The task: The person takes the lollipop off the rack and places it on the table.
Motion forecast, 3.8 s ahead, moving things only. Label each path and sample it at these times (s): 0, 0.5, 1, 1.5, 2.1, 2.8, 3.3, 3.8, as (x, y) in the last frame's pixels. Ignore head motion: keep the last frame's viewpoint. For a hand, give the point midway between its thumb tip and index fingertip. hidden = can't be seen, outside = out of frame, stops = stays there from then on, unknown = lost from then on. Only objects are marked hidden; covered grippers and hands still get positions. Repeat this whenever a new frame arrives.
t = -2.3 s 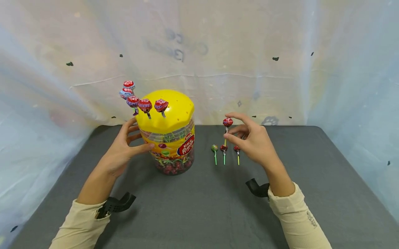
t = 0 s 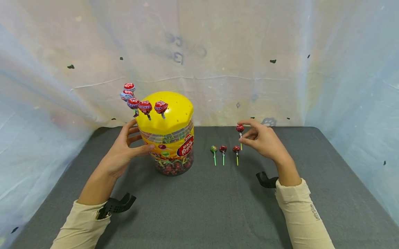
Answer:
red lollipop with yellow stick: (241, 134) (243, 137) (243, 143) (246, 147) (245, 153) (246, 153) (246, 157) (246, 157)
right hand: (237, 132) (239, 136) (240, 142) (242, 147) (242, 152) (243, 152) (243, 156) (243, 156)

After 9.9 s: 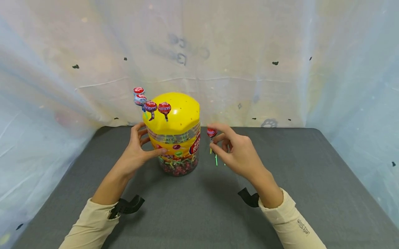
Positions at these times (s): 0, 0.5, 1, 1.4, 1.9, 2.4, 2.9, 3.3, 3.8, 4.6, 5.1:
red lollipop with yellow stick: (211, 137) (221, 138) (227, 138) (232, 136) (238, 138) (244, 140) (251, 142) (254, 147) (256, 150) (257, 153) (257, 153)
right hand: (207, 137) (215, 139) (221, 138) (228, 136) (233, 138) (239, 140) (247, 142) (250, 146) (253, 150) stops

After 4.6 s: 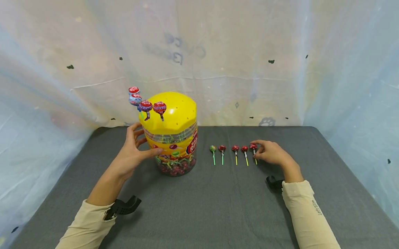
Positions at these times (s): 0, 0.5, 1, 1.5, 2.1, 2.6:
red lollipop with yellow stick: (254, 151) (254, 152) (254, 152) (252, 161) stops
right hand: (251, 150) (251, 151) (251, 150) (250, 149) (243, 147) unknown

